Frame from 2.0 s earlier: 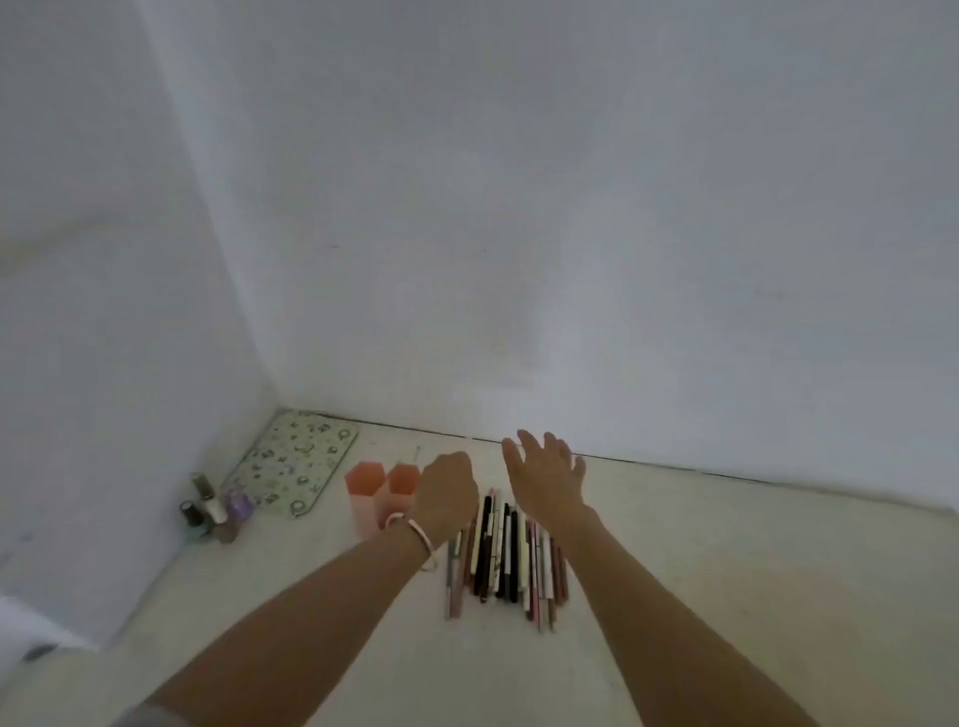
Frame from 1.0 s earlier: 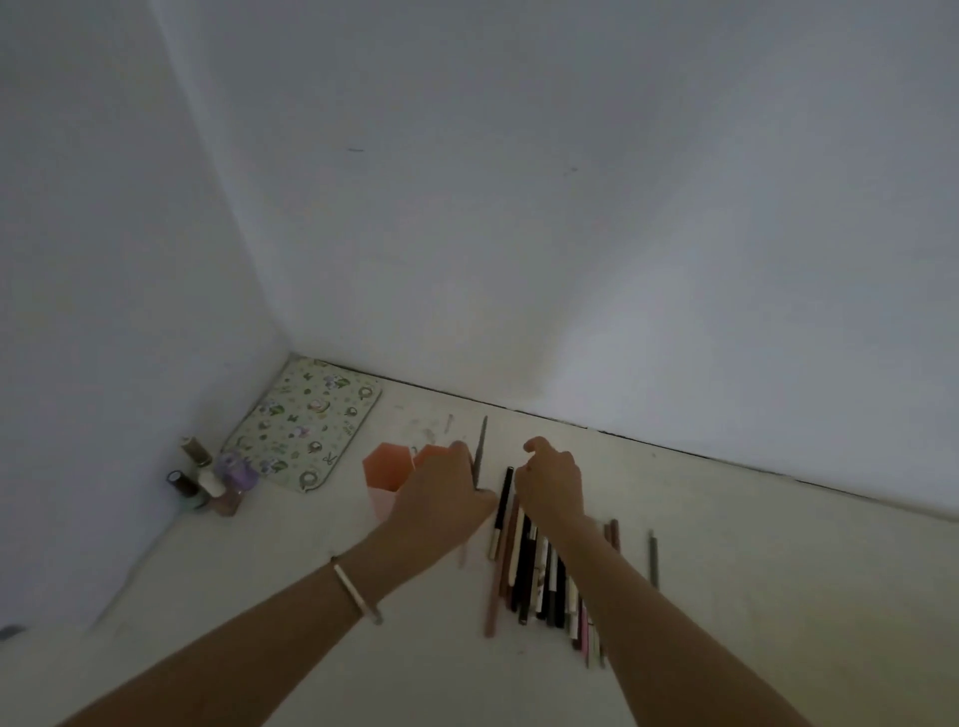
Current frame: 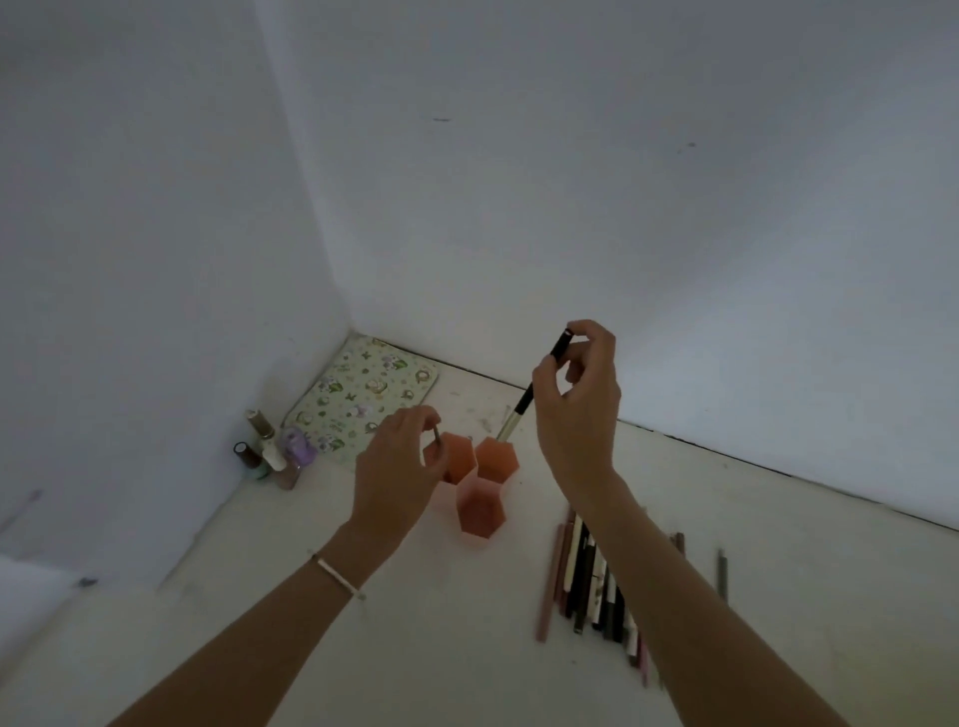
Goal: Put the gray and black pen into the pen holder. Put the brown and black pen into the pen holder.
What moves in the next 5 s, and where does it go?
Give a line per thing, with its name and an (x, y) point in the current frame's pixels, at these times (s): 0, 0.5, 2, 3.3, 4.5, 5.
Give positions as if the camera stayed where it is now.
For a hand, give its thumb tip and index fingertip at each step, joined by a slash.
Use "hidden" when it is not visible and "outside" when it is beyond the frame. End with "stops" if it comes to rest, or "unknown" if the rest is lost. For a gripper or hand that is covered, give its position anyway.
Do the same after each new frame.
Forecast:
black pen with cream end: (535, 385) (465, 448) (465, 456) stops
pinkish tan pen: (551, 582) (551, 582) (479, 419) (403, 400) hidden hidden
light brown pen: (563, 561) (563, 561) (558, 580) (576, 424) hidden hidden
cream pen: (572, 555) (572, 555) (572, 555) (572, 555) (516, 500) (492, 466)
black pen: (578, 567) (578, 567) (578, 567) (578, 567) (578, 567) (561, 552)
left hand: (446, 442)/(435, 414) (375, 516)/(369, 510) (468, 389)/(468, 364) (393, 370)/(371, 332) (529, 532)/(539, 521) (537, 496)/(524, 460)
right hand: (547, 360)/(562, 329) (459, 443)/(467, 428) (573, 514)/(568, 507) (589, 406)/(601, 380) (618, 443)/(614, 401) (675, 501)/(670, 460)

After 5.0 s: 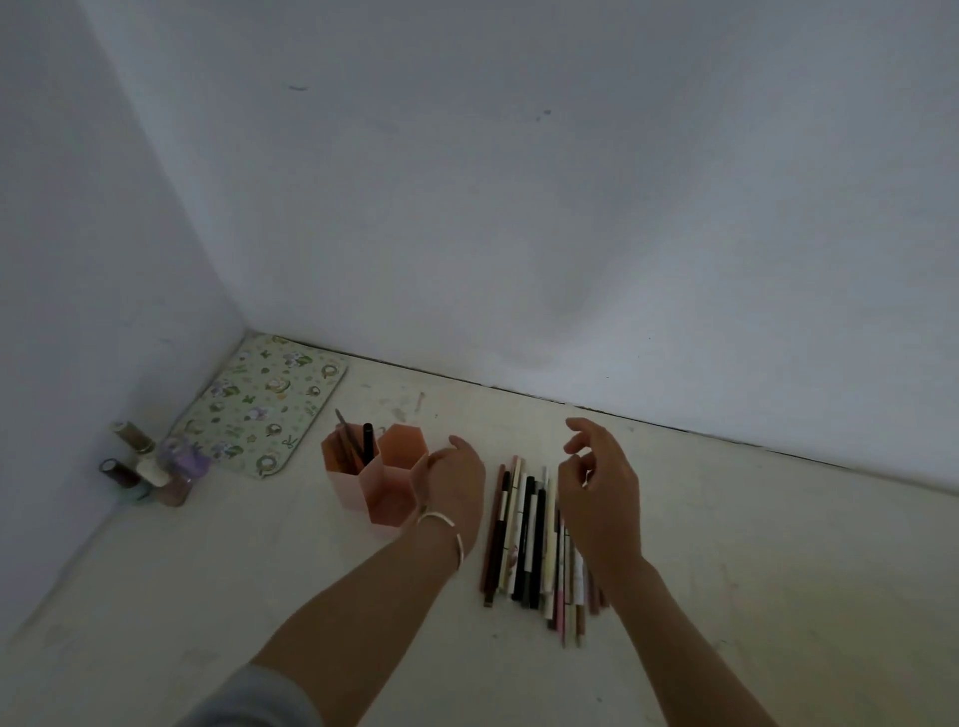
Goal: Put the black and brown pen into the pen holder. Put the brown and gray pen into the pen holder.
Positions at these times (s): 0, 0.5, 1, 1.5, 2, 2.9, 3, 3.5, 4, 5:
cream pen: (394, 454) (352, 413) (295, 357) (330, 421) (355, 466) stops
black pen: (452, 518) (461, 520) (465, 387) (398, 414) (369, 439) stops
dark brown pen: (496, 552) (496, 552) (496, 552) (496, 552) (501, 514) (509, 452) (509, 446) (482, 412) (330, 430) hidden
gray pen: (627, 561) (627, 561) (627, 561) (627, 561) (627, 561) (627, 561) (627, 561) (628, 434) (461, 379) hidden
left hand: (453, 479)/(439, 445) (464, 313)/(470, 275) (283, 316)/(271, 266) (315, 432)/(307, 398) (391, 545)/(404, 551) (494, 472)/(488, 464) (513, 440)/(505, 431) (475, 351)/(460, 306) (322, 413)/(323, 389) (492, 465)/(492, 474)
right hand: (575, 464)/(567, 426) (486, 465)/(485, 453) (485, 364)/(500, 323) (412, 398)/(426, 356) (404, 454)/(401, 423) (655, 479)/(647, 447) (659, 501)/(655, 480) (620, 448)/(638, 395) (483, 365)/(512, 310) (585, 422)/(572, 389)

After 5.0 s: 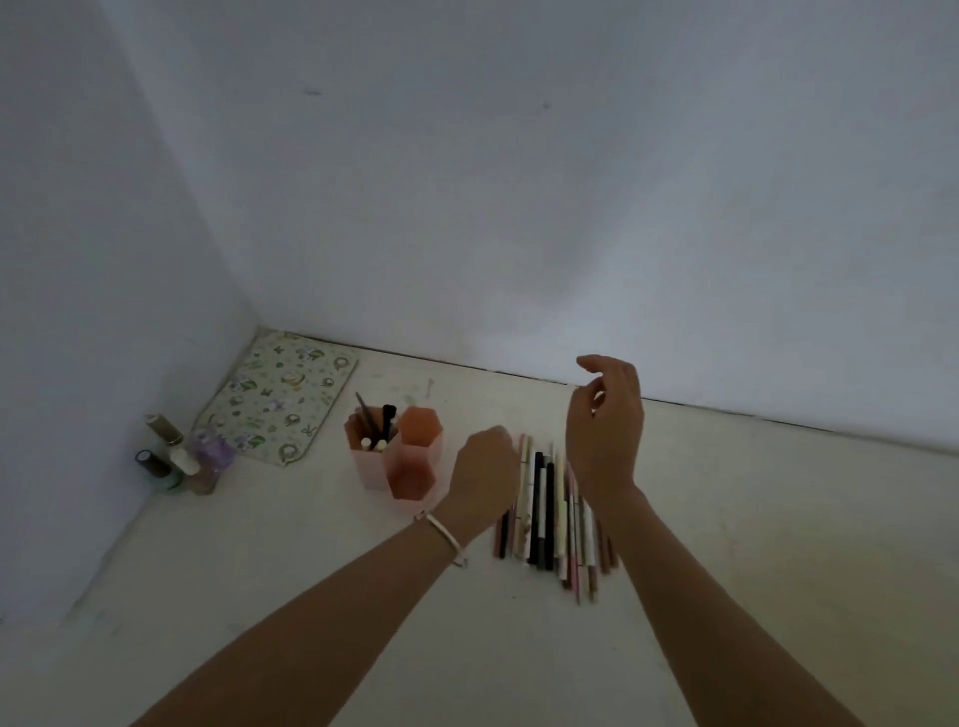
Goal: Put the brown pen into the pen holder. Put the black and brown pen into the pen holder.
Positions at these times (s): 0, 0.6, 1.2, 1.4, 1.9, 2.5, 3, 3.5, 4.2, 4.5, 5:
reddish brown pen: (498, 540) (518, 472) (543, 390) (496, 362) (357, 403) hidden hidden hidden hidden hidden hidden
brown pen with silver band: (614, 517) (614, 517) (612, 517) (619, 508) (459, 365) (388, 427) hidden hidden hidden hidden hidden
slim black pen: (505, 537) (505, 537) (505, 537) (505, 537) (505, 537) (505, 537) hidden hidden (380, 347) (365, 409) hidden
brown pen with silver band: (606, 519) (606, 519) (606, 519) (606, 519) (606, 519) (606, 519) (606, 519) (606, 519) (597, 396) (506, 368) (392, 390)
left hand: (507, 440)/(507, 450) (507, 477)/(497, 462) (530, 377)/(518, 328) (479, 344)/(454, 277) (356, 392)/(355, 370) (302, 368)/(315, 349) (498, 467)/(500, 463) (501, 472)/(504, 452) (374, 331)/(334, 260) (356, 401)/(356, 362) (275, 355)/(287, 333)
right hand: (594, 392)/(580, 363) (645, 453)/(628, 429) (617, 482)/(620, 478) (616, 480)/(631, 455) (464, 352)/(473, 300) (395, 429)/(387, 412) (624, 428)/(612, 397) (643, 483)/(634, 456) (585, 413)/(609, 355) (507, 371)/(535, 310) (393, 396)/(396, 350)

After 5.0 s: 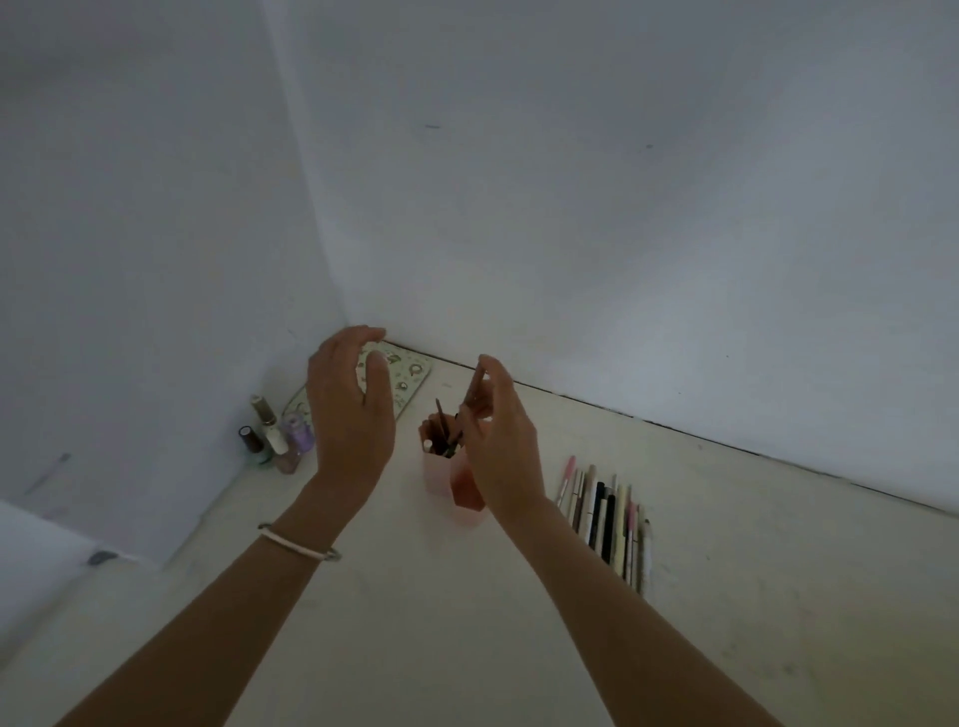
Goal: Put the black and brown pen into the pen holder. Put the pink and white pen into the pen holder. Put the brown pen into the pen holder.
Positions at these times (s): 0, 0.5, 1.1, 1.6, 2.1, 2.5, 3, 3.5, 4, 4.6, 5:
pink and silver pen: (565, 483) (565, 483) (579, 450) (596, 392) (427, 397) (430, 415) stops
white pen: (647, 559) (647, 559) (647, 559) (660, 529) (601, 382) (466, 394) hidden hidden hidden hidden hidden
beige and gold pen: (580, 528) (580, 528) (580, 528) (580, 528) (580, 528) (580, 528) (580, 528) hidden hidden (542, 355) (492, 386)
slim brown pen: hidden hidden (708, 590) (708, 590) (708, 590) (708, 590) (708, 590) (708, 590) (708, 590) (744, 475) (639, 414)
left hand: (371, 355)/(382, 336) (574, 438)/(582, 427) (574, 473)/(566, 462) (592, 395)/(593, 400) (432, 407)/(428, 402) (343, 391)/(355, 353) (546, 437)/(560, 422) (564, 505)/(561, 504) (566, 494)/(565, 493) (547, 359)/(527, 277) (482, 401)/(487, 368)
right hand: (466, 405)/(474, 362) (632, 433)/(627, 387) (684, 528)/(680, 507) (664, 534)/(667, 514) (614, 369)/(652, 330) (472, 390)/(485, 350) (611, 433)/(601, 394) (771, 550)/(748, 527) (757, 547)/(734, 528) (723, 488)/(749, 447) (640, 411)/(661, 371)

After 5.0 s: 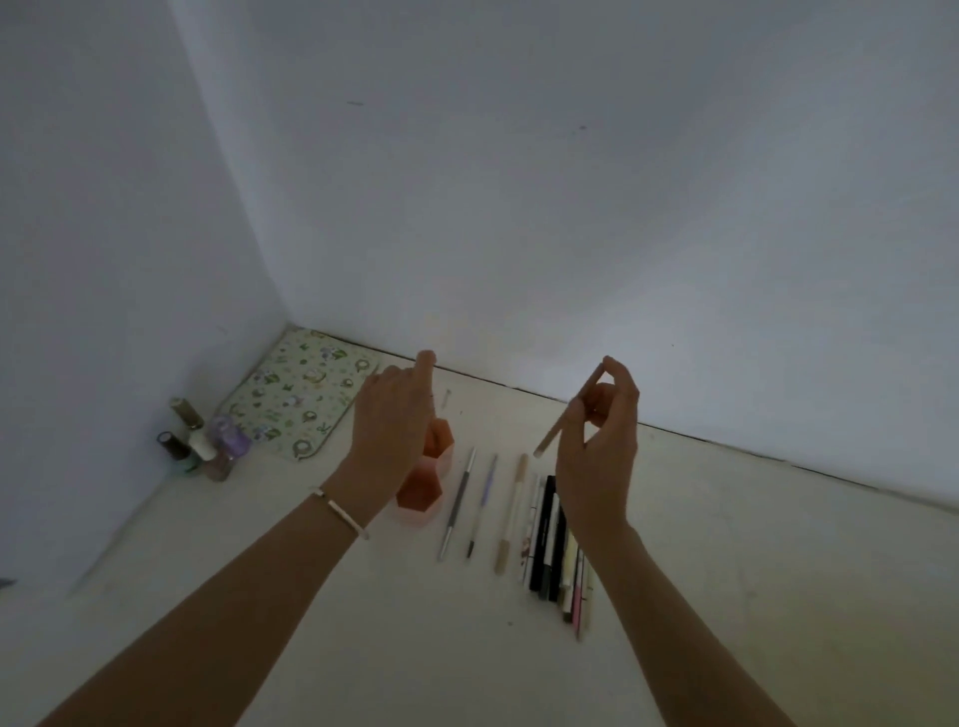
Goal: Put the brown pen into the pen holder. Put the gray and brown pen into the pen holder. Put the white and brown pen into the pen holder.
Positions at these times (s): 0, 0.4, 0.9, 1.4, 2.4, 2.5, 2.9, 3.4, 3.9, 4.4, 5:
beige and gold pen: (431, 382) (393, 409) (393, 409) (393, 409) (393, 409) (393, 409) (393, 409) (393, 409) (393, 409) hidden hidden
slim brown pen: (571, 409) (460, 403) (433, 420) (433, 420) hidden hidden hidden hidden hidden hidden hidden
gray and silver pen: (457, 504) (457, 504) hidden hidden (450, 359) (439, 376) (436, 419) (436, 419) (436, 419) hidden hidden
slim beige pen: (587, 588) (587, 588) (587, 588) (587, 588) (618, 452) (602, 423) (499, 401) (471, 404) (450, 407) stops
lavender and white brush pen: (482, 505) (482, 505) (482, 505) (482, 505) (482, 505) (482, 505) (482, 505) (482, 505) (487, 442) (492, 364) (431, 406)
pale yellow pen: (573, 535) (573, 535) (573, 535) (573, 535) (573, 535) (573, 535) (573, 535) (573, 535) (573, 535) (572, 519) (538, 420)
left hand: (425, 398)/(429, 363) (318, 332)/(320, 284) (510, 443)/(521, 430) (496, 468)/(493, 458) (449, 323)/(455, 296) (443, 338)/(445, 313) (408, 346)/(404, 323) (465, 381)/(476, 372) (513, 461)/(508, 430) (501, 355)/(497, 284) (433, 382)/(430, 363)
right hand: (582, 404)/(601, 363) (470, 398)/(480, 363) (577, 419)/(576, 375) (670, 493)/(666, 451) (626, 441)/(654, 407) (618, 402)/(651, 366) (516, 382)/(533, 350) (531, 399)/(535, 354) (656, 485)/(642, 460) (573, 521)/(587, 484) (540, 412)/(580, 368)

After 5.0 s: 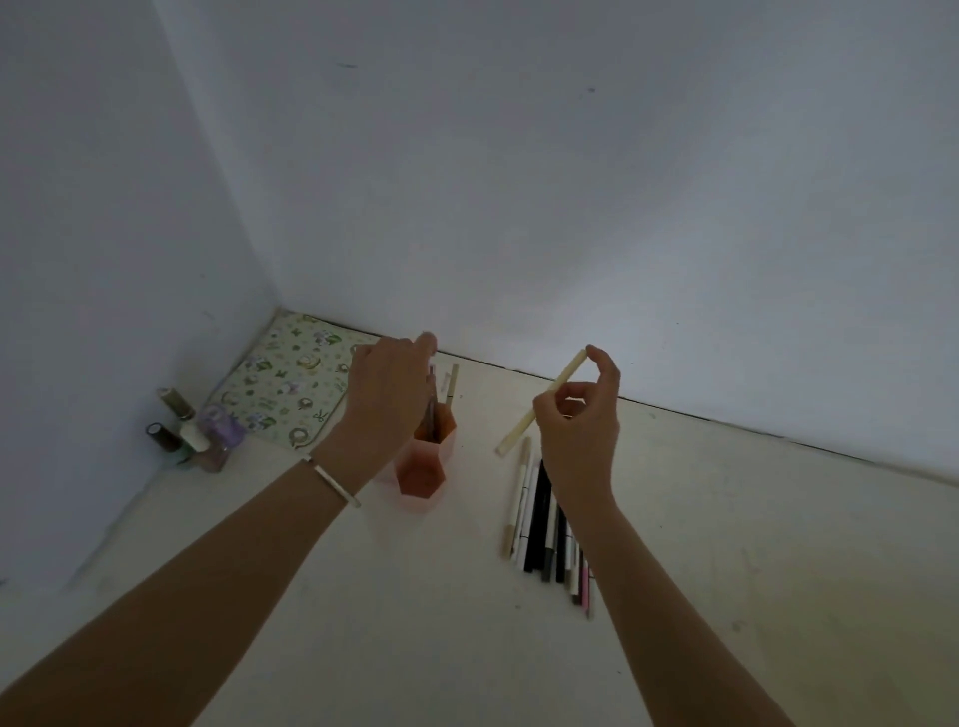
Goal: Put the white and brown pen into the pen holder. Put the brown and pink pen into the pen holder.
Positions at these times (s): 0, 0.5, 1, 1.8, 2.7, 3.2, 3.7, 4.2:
pale yellow pen: (542, 402) (444, 408) (446, 417) stops
tan and cream pen: (515, 499) (515, 499) (528, 470) (529, 380) hidden hidden (436, 392) (436, 392)
pink and silver pen: (590, 543) (590, 543) (590, 543) (591, 541) (536, 388) (490, 394) (453, 400) (453, 400)
white patterned pen: (524, 510) (524, 510) (524, 510) (524, 510) (524, 510) (524, 486) (523, 467) (537, 428)
left hand: (433, 365)/(429, 345) (423, 320)/(426, 280) (518, 481)/(512, 477) (533, 365)/(522, 337) (428, 370)/(419, 356) (447, 352)/(457, 327) (521, 476)/(506, 473) (540, 436)/(527, 433)
right hand: (545, 393)/(586, 348) (453, 415)/(452, 386) (662, 447)/(656, 414) (594, 506)/(593, 511) (557, 368)/(583, 331) (505, 407)/(503, 357) (683, 455)/(687, 416) (629, 485)/(623, 463)

